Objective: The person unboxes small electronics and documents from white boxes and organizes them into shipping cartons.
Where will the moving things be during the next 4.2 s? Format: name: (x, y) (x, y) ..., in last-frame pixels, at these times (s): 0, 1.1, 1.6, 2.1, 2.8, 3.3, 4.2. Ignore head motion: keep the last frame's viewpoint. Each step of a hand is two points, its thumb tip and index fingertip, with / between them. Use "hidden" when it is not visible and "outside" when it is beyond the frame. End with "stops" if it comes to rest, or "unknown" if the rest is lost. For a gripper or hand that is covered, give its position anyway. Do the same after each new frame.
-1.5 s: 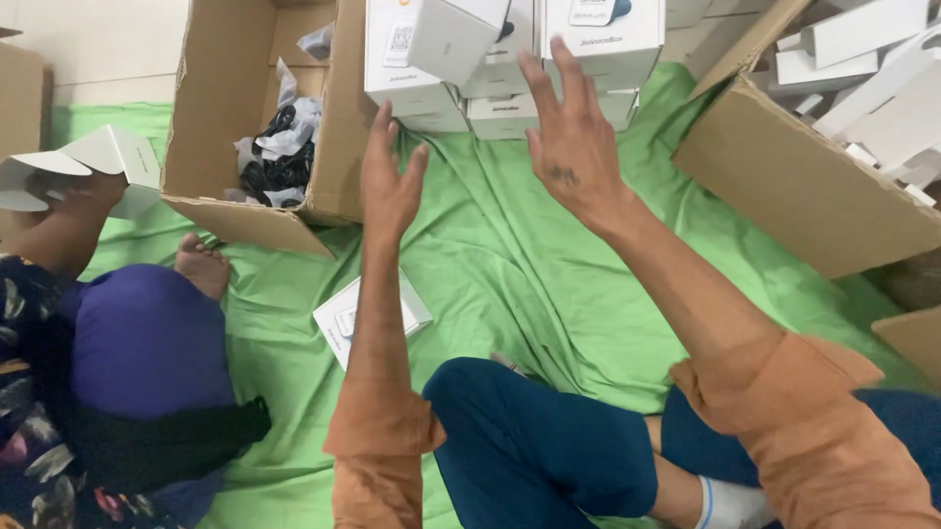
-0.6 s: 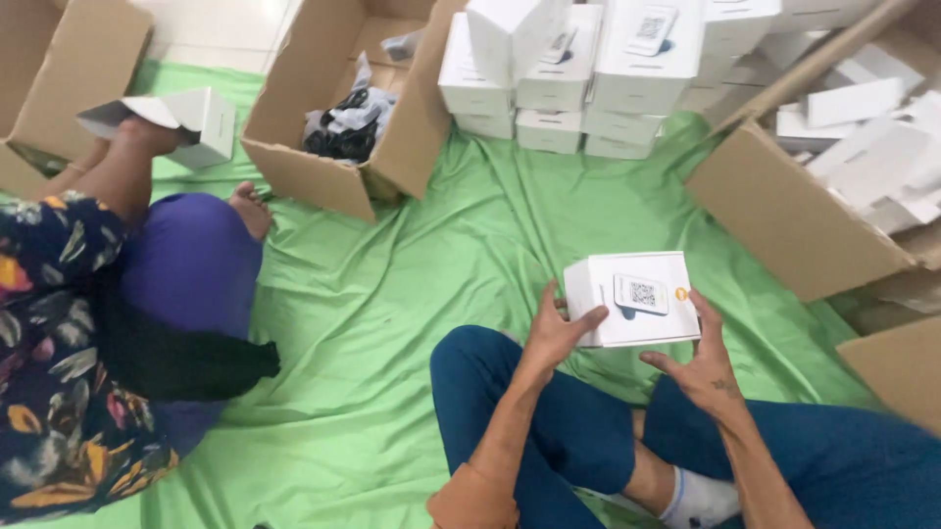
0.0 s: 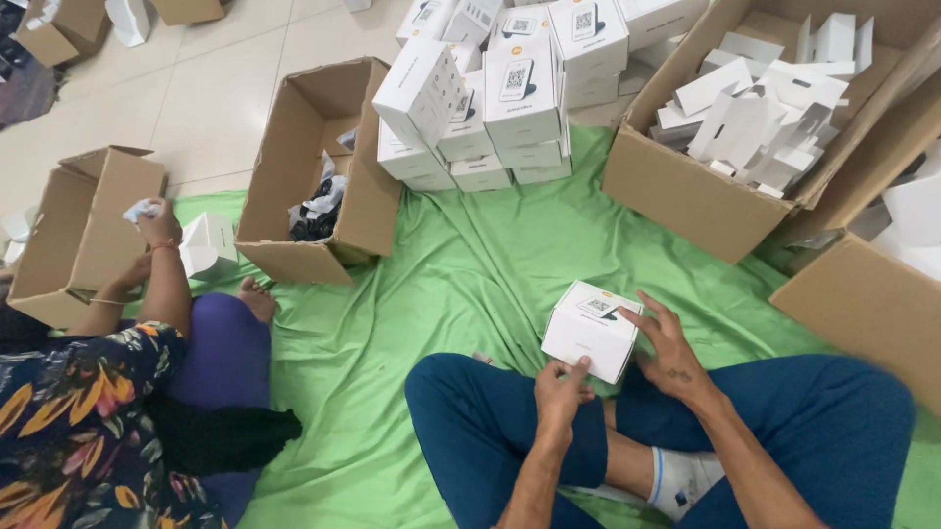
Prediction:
white product box with QR picture: (591, 331) (586, 341) (587, 297) (613, 340) (585, 320) (590, 321) (636, 306)
white cardboard tray insert: hidden hidden hidden (546, 304) (546, 304) (567, 311) (806, 348)
left hand: (587, 359)/(579, 374) (574, 363)/(562, 298) (561, 344)/(542, 302) (573, 345)/(550, 293) (568, 352)/(539, 297) (565, 342)/(553, 310) (710, 375)/(708, 288)
right hand: (633, 354)/(623, 310) (627, 372)/(615, 311) (631, 309)/(627, 302) (653, 292)/(646, 298) (640, 249)/(637, 248) (575, 349)/(586, 291) (731, 402)/(785, 318)

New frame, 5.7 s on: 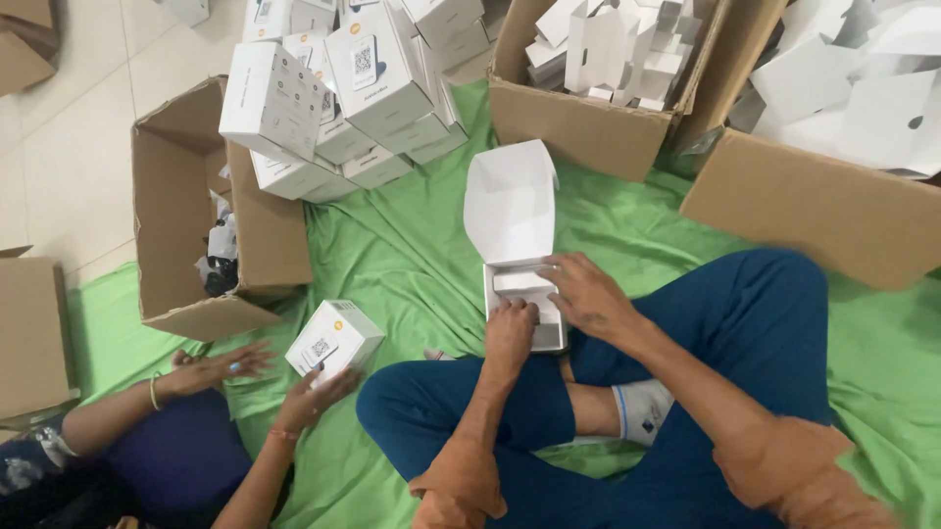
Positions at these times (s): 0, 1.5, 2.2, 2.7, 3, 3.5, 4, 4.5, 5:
white paper leaflets: hidden hidden hidden (532, 287) (535, 283) (600, 267) outside outside hidden
left hand: (531, 325)/(534, 313) (532, 309)/(526, 276) (528, 322)/(515, 299) (555, 300)/(506, 279) (551, 300)/(510, 288) (610, 268)/(596, 247) outside (842, 268)/(870, 235) (469, 254)/(485, 248)
right hand: (552, 296)/(540, 270) (537, 304)/(533, 291) (547, 318)/(548, 313) (562, 317)/(565, 301) (567, 317)/(570, 304) (627, 279)/(626, 264) outside outside (544, 212)/(546, 245)

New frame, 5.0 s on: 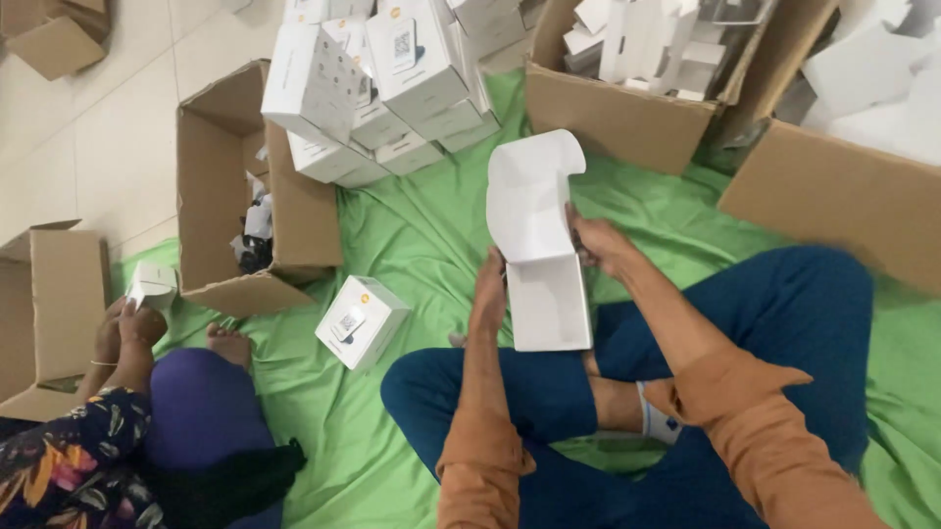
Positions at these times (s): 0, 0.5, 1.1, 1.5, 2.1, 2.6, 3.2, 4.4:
white product box with QR picture: (541, 279) (577, 313) (547, 293) (541, 273) (541, 283) (545, 293) (555, 300) (453, 238)
white product box with QR picture: (312, 81) (312, 81) (312, 81) (312, 81) (312, 81) (312, 81) (312, 81) (294, 107)
left hand: (492, 249)/(509, 244) (537, 307)/(522, 269) (504, 295)/(515, 282) (503, 291)/(482, 272) (499, 294)/(488, 276) (507, 308)/(497, 273) (529, 336)/(512, 285) (338, 136)/(251, 145)
right hand: (570, 210)/(570, 242) (613, 302)/(579, 259) (602, 319)/(577, 252) (585, 305)/(574, 237) (588, 314)/(574, 247) (586, 319)/(570, 258) (601, 332)/(554, 271) (450, 274)/(465, 213)

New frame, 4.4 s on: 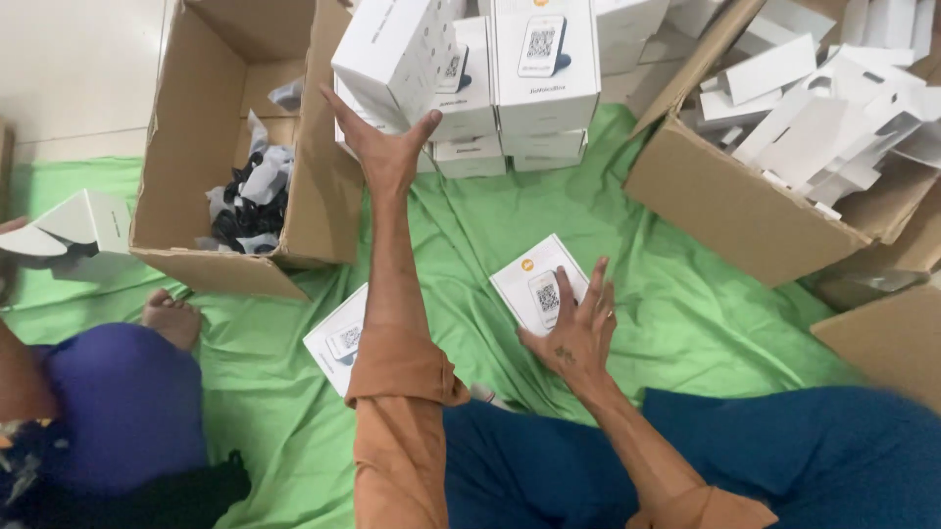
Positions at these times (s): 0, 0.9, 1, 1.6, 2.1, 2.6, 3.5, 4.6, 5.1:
white product box with QR picture: (541, 287) (449, 74) (448, 84) (475, 63) stops
white product box with QR picture: (344, 341) (344, 341) (344, 341) (521, 311) (646, 368) (699, 404) (697, 421) (727, 407) (746, 407)
white product box with QR picture: (394, 59) (353, 77) (374, 57) stops
white cardboard tray insert: hidden hidden hidden hidden hidden hidden (674, 399) outside hidden
folded white cardboard divider: hidden hidden hidden hidden hidden hidden hidden (675, 377) (651, 356)
left hand: (441, 118)/(321, 88) (346, 144)/(350, 88) (335, 177)/(316, 133) (480, 349)/(445, 316) (611, 411)/(597, 402) (712, 488)/(695, 435) (639, 476)/(640, 453) (638, 390)/(631, 363) (612, 388)/(598, 366)
right hand: (519, 324)/(566, 263) (446, 117)/(467, 50) (442, 127)/(447, 65) (551, 325)/(556, 277) (708, 346)/(702, 316) (719, 467)/(735, 403) (686, 442)/(693, 389) outside (678, 409)/(669, 394)

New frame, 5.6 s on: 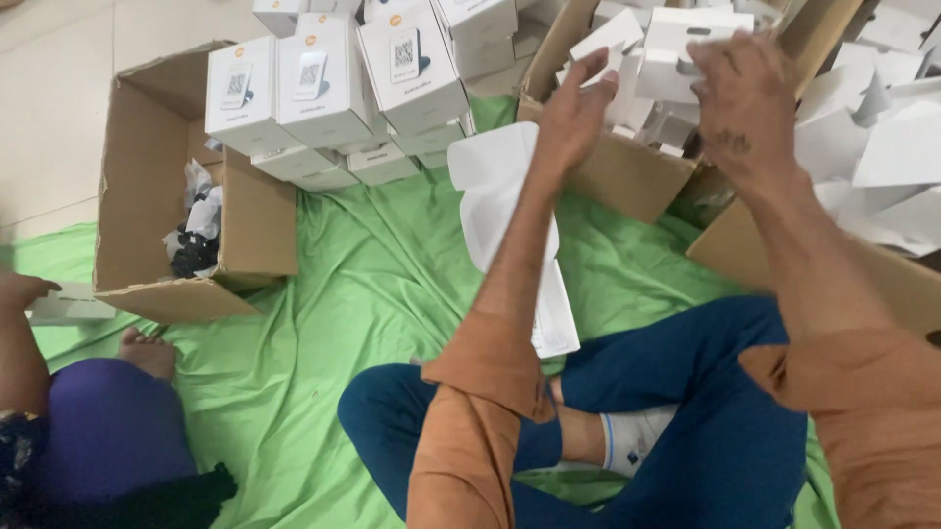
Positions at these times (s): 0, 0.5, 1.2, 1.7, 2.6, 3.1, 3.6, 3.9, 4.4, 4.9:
white product box with QR picture: (541, 294) (531, 301) (534, 299) (525, 278) (525, 278) (535, 271) (542, 321) (545, 311) stops
folded white cardboard divider: (691, 53) hidden hidden (660, 46) stops
white paper leaflets: hidden hidden (536, 308) (555, 324) outside hidden hidden hidden hidden hidden
left hand: (608, 76)/(602, 53) (536, 335)/(528, 304) (526, 341)/(524, 315) (571, 357)/(537, 299) outside (455, 244)/(468, 235) (498, 317)/(500, 277) (520, 309)/(504, 275) (499, 319)/(504, 294) (514, 328)/(494, 284)
right hand: (701, 84)/(695, 61) (539, 326)/(534, 313) (543, 325)/(546, 321) (602, 323)/(597, 313) outside (572, 192)/(553, 217) (594, 322)/(561, 269) (589, 338)/(565, 269) (593, 309)/(576, 271) (604, 318)/(586, 279)

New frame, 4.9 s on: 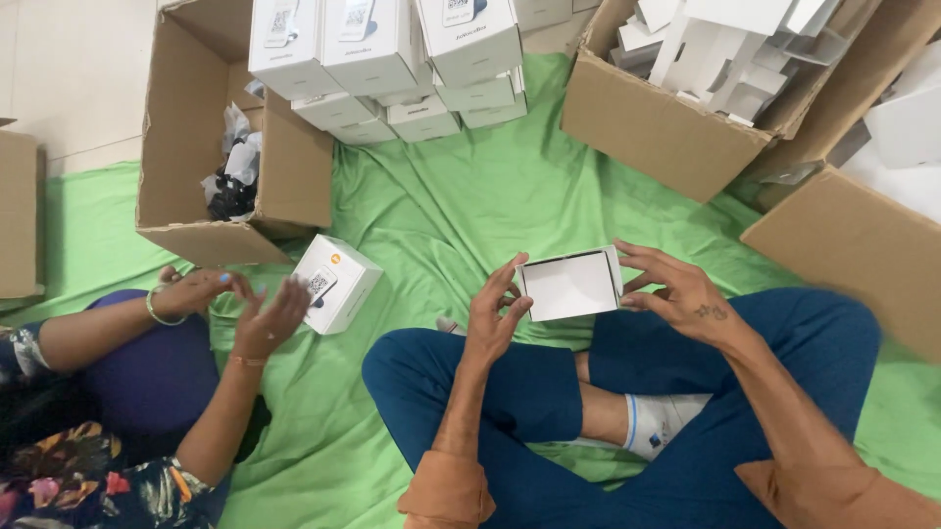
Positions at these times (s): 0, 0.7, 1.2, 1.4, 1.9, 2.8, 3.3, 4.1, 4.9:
white product box with QR picture: (570, 285) (569, 295) (510, 128) outside outside stops
white product box with QR picture: (332, 284) (332, 284) (332, 284) (332, 284) (312, 271) (571, 269) (564, 273) (571, 296) (589, 280)
left hand: (535, 301)/(519, 254) (543, 348)/(537, 299) (485, 194)/(445, 142) (441, 69)/(399, 15) (304, 312)/(289, 319) (566, 312)/(555, 302) (572, 316)/(531, 317) (551, 353)/(542, 329) (576, 347)/(575, 306)
right hand: (633, 300)/(618, 257) (615, 327)/(600, 285) (546, 202)/(581, 99) (492, 54)/outside (341, 264)/(365, 223) (604, 270)/(608, 237) (593, 276)/(605, 241) (582, 399)/(542, 315) (601, 337)/(594, 299)

